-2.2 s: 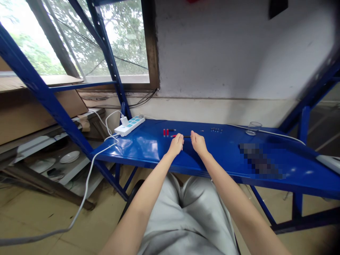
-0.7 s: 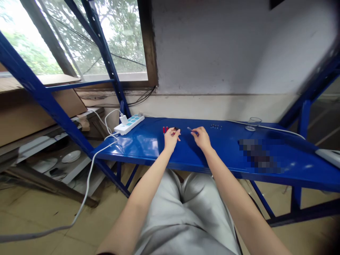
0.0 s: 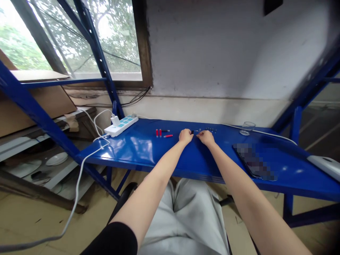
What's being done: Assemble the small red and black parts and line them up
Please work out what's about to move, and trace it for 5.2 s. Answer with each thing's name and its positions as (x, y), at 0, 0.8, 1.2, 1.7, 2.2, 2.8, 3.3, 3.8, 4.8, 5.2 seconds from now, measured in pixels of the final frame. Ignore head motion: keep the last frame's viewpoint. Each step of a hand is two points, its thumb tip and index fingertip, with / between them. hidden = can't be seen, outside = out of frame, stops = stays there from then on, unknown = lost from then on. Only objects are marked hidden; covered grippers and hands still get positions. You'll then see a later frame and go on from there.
black sleeve: (164, 130) (164, 130) (164, 130) (164, 131) (167, 118) (176, 130) (176, 131) (176, 131) (174, 133) (174, 133)
clear plastic cap: (168, 130) (168, 130) (168, 130) (170, 126) (172, 122) (182, 130) (181, 131) (181, 132) (179, 133) (178, 134)
left hand: (194, 135)/(193, 135) (191, 134)/(190, 134) (155, 127)/(160, 129) (153, 129)/(158, 131) (161, 128)/(163, 128) (175, 132)/(174, 129) (175, 134)/(175, 131) (175, 135)/(176, 133) (172, 131)/(173, 138) (172, 131)/(173, 139)
right hand: (198, 136)/(198, 136) (198, 137)/(199, 136) (173, 133)/(172, 131) (167, 132)/(166, 130) (170, 121)/(171, 120) (183, 129)/(183, 130) (183, 130)/(182, 131) (182, 130)/(182, 131) (180, 131)/(180, 133) (179, 132)/(179, 134)

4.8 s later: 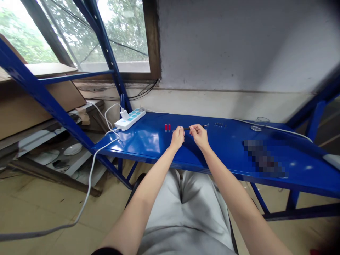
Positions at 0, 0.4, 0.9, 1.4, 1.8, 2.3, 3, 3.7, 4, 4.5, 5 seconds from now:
black sleeve: (186, 129) (186, 129) (187, 129) (186, 130) (185, 131) (184, 131) (183, 130) (182, 126) (180, 127) (198, 131) (202, 130)
clear plastic cap: (190, 129) (190, 129) (190, 129) (190, 129) (189, 130) (188, 130) (186, 130) (187, 128) (188, 129) (212, 133) (207, 132)
left hand: (183, 127)/(183, 133) (183, 127)/(183, 134) (186, 129)/(186, 129) (183, 127)/(184, 132) (181, 126)/(181, 134) (181, 125)/(180, 134) (179, 124)/(179, 133) (184, 128)/(184, 124) (183, 126)/(182, 124) (201, 133)/(200, 133) (203, 131)/(202, 132)
right hand: (191, 127)/(190, 129) (191, 128)/(190, 130) (192, 128)/(191, 130) (190, 128)/(190, 130) (190, 129)/(189, 131) (190, 130)/(188, 130) (188, 132)/(184, 130) (190, 131)/(185, 128) (189, 131)/(186, 130) (211, 134)/(211, 134) (207, 134)/(208, 135)

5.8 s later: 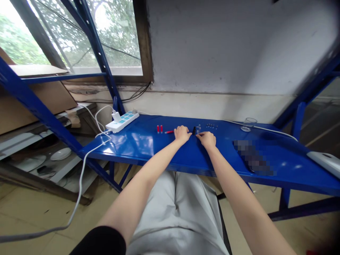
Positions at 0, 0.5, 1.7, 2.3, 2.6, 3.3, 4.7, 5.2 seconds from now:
red sleeve: (171, 132) hidden (181, 131) (176, 130) (177, 129) (178, 130) (194, 134) (193, 134)
clear plastic cap: (166, 133) hidden hidden (181, 131) (182, 130) (188, 126) (199, 136) (198, 136)
left hand: (191, 133)/(188, 133) (170, 132)/(173, 133) (179, 130)/(178, 131) (171, 125)/(173, 133) (176, 127)/(176, 129) (180, 132)/(178, 132) (194, 138)/(191, 136) (150, 126)/(155, 129)
right hand: (198, 135)/(199, 136) (191, 128)/(191, 132) (185, 129)/(183, 136) (182, 132)/(180, 132) (182, 132)/(181, 130) (188, 131)/(188, 130) (199, 139)/(200, 139) (170, 135)/(169, 132)

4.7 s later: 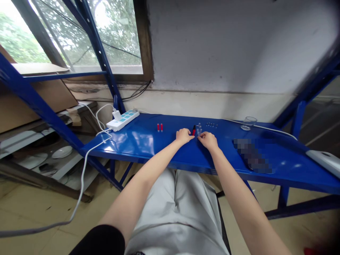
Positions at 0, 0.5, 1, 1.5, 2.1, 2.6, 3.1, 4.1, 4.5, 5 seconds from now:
red sleeve: (161, 127) (161, 127) (162, 128) (169, 121) (171, 126) (173, 127) (171, 127) (163, 125) (167, 127) (186, 135)
clear plastic cap: (161, 130) (161, 130) (167, 127) (172, 124) (176, 126) hidden hidden (171, 127) (176, 123) (201, 138)
left hand: (194, 137)/(191, 135) (150, 125)/(155, 127) (149, 127)/(153, 129) unknown
right hand: (199, 137)/(200, 137) (170, 133)/(169, 130) (161, 131)/(162, 126) (170, 125)/(168, 121) (179, 126)/(176, 125) unknown

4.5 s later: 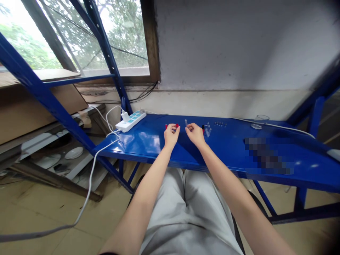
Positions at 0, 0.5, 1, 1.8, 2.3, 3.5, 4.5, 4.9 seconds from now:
red sleeve: (176, 126) (196, 134) (203, 134) stops
clear plastic cap: (186, 123) (211, 137) stops
red sleeve: (166, 126) (166, 126) (166, 126) (166, 126) hidden (170, 137) (184, 126) (182, 126)
clear plastic cap: hidden (167, 131) (167, 131) (167, 131) hidden hidden hidden (186, 127)
left hand: (180, 127)/(177, 126) (198, 136)/(196, 135) (205, 135)/(203, 136) (203, 135)/(198, 134) (175, 118)/(175, 115) (171, 128)/(168, 133) (180, 124)/(180, 126) (178, 124)/(179, 125)
right hand: (187, 129)/(186, 128) (211, 139)/(211, 139) (209, 137)/(210, 138) (209, 137)/(210, 138) (214, 136)/(215, 133) (176, 132)/(174, 134) (191, 122)/(187, 129) (188, 123)/(185, 130)

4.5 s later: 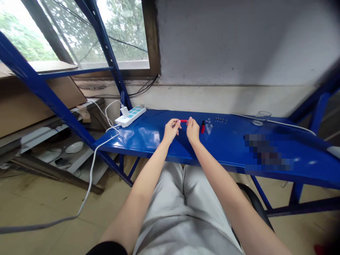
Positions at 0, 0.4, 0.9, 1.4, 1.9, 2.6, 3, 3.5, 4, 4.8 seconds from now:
red sleeve: (184, 121) (182, 122) (175, 122) (175, 121) (186, 125) (202, 132) (202, 132) (203, 130) (197, 126) (178, 124)
clear plastic cap: hidden (186, 123) (180, 123) (179, 125) (196, 120) (210, 134) (210, 134) (210, 134) (210, 134) (182, 126)
left hand: (179, 120)/(180, 122) (178, 120)/(179, 121) (171, 117)/(172, 122) (176, 121)/(176, 121) (188, 126)/(186, 125) (203, 134)/(202, 134) (204, 135)/(201, 131) (203, 133)/(206, 131) (193, 125)/(194, 125) (175, 123)/(176, 123)
right hand: (191, 118)/(187, 125) (188, 119)/(185, 126) (182, 122)/(180, 123) (180, 126)/(178, 126) (194, 125)/(194, 125) (209, 134)/(210, 136) (209, 135)/(211, 136) (209, 136)/(211, 136) (210, 135)/(211, 136) (184, 129)/(185, 128)

